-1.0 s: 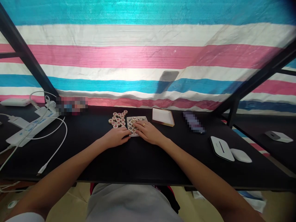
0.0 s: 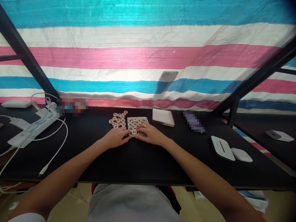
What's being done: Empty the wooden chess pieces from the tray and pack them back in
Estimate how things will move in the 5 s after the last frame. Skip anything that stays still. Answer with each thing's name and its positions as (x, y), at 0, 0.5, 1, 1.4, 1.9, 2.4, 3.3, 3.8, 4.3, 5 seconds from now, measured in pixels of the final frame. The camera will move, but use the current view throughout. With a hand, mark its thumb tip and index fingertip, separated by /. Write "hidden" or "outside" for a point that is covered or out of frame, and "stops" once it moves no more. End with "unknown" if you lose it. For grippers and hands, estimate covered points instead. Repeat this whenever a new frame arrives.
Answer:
round wooden chess piece with red character: (134, 131) (134, 131) (133, 132) (132, 132) (126, 132) (124, 131) hidden hidden hidden hidden
left hand: (130, 137)/(131, 134) (130, 137)/(131, 135) (130, 136)/(130, 134) (131, 135)/(129, 132) (126, 134)/(121, 134) (121, 134)/(117, 138) (126, 135)/(122, 138) (128, 134)/(128, 134) (131, 138)/(130, 140) (131, 138)/(130, 139)
right hand: (136, 137)/(136, 134) (137, 137)/(137, 136) (138, 138)/(135, 137) (138, 139)/(133, 137) (138, 136)/(135, 135) (139, 128)/(138, 127) (143, 126)/(142, 124) (144, 125)/(143, 125) (138, 131)/(135, 130) (135, 131)/(132, 126)

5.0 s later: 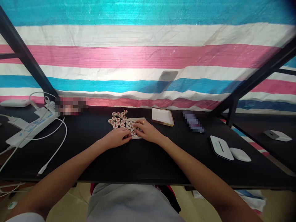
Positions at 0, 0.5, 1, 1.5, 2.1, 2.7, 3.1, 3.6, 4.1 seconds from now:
round wooden chess piece with red character: (135, 127) (135, 130) (133, 133) (128, 131) (119, 134) hidden hidden hidden hidden
left hand: (130, 138)/(129, 139) (130, 137)/(128, 136) (131, 137)/(131, 134) (127, 136)/(126, 132) (118, 137)/(115, 135) (127, 134)/(126, 134) (128, 138)/(129, 137) stops
right hand: (135, 130)/(132, 126) (138, 132)/(134, 130) (135, 137)/(134, 135) (142, 125)/(141, 125) (147, 124)/(145, 124) (145, 124)/(143, 120) (143, 126)/(146, 126) (143, 126)/(146, 125) (144, 125)/(145, 123)

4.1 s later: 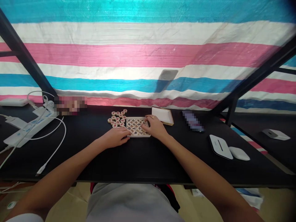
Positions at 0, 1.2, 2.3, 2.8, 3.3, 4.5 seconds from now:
round wooden chess piece with red character: (144, 123) (142, 124) (141, 125) (136, 132) (133, 135) (120, 130)
left hand: (129, 138)/(131, 137) (128, 137)/(124, 135) (127, 136)/(126, 132) (131, 135)/(129, 132) (133, 139)/(132, 134) (121, 134)/(114, 135)
right hand: (143, 125)/(144, 123) (142, 125)/(143, 124) (142, 125)/(143, 124) (137, 136)/(135, 132) (135, 138)/(137, 137) (143, 124)/(142, 123)

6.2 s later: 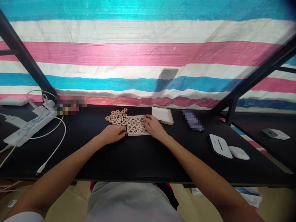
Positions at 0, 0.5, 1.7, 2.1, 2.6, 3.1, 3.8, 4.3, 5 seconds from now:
round wooden chess piece with black character: (129, 127) (129, 127) (129, 127) (129, 127) (129, 127) (129, 127) (125, 128) (121, 129) (120, 130)
left hand: (126, 133)/(122, 135) (125, 133)/(123, 135) (129, 133)/(131, 132) (130, 132)/(130, 131) (128, 128)/(129, 127) (128, 130)/(131, 127) (127, 128)/(130, 125) (121, 133)/(123, 130) (121, 131)/(119, 132)

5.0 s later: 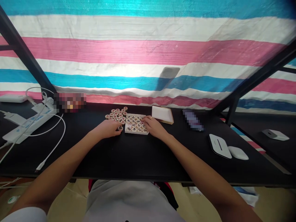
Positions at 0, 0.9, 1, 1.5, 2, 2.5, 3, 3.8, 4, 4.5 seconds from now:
round wooden chess piece with black character: (129, 128) (129, 128) (129, 128) (129, 128) (129, 128) (129, 128) (128, 128) (123, 128) (120, 133) (121, 128)
left hand: (121, 130)/(119, 131) (121, 128)/(121, 128) (121, 128)/(121, 128) (125, 129)/(124, 131) (127, 129)/(130, 126) (128, 127)/(129, 125) (131, 132)/(128, 128) (124, 132)/(124, 128) (120, 136)/(118, 134) (122, 130)/(122, 130)

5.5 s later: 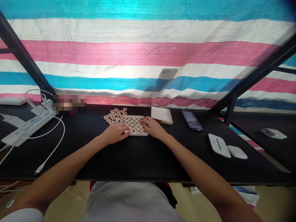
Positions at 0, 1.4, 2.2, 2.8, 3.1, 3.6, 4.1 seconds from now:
left hand: (129, 132)/(129, 132) (124, 131)/(125, 125) (117, 125)/(113, 128) (118, 124)/(115, 126) (120, 126)/(118, 127) (131, 128)/(132, 124) (131, 131)/(132, 129)

